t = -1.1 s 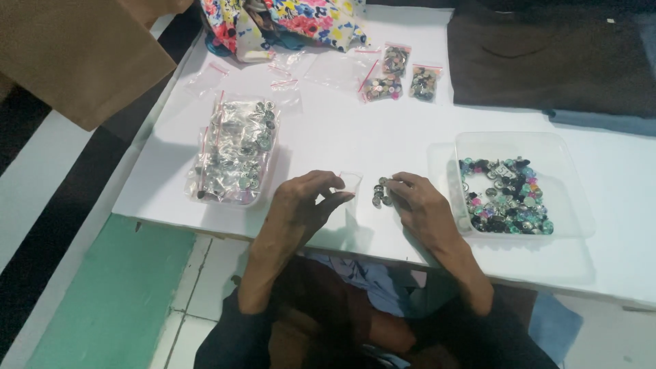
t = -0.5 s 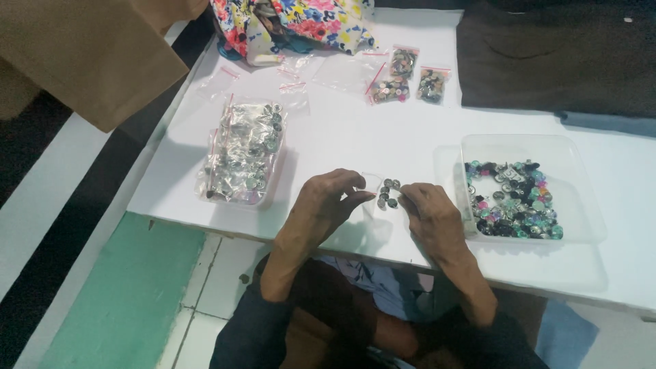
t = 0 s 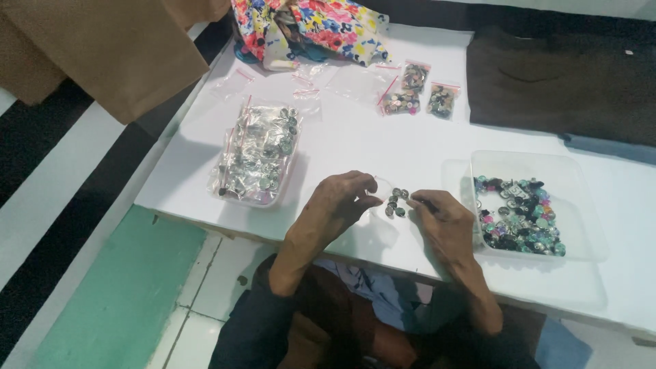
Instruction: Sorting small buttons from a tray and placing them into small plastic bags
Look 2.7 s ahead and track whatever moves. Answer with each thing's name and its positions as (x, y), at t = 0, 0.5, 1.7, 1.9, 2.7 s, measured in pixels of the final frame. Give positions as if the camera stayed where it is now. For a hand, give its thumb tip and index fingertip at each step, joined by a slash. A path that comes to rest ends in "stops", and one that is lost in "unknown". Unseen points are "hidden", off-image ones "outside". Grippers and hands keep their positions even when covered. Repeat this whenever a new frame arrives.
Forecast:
right hand: (412, 202)/(413, 196) (391, 187)/(381, 180) (409, 203)/(399, 190) (413, 195)/(406, 188) (412, 202)/(401, 180)

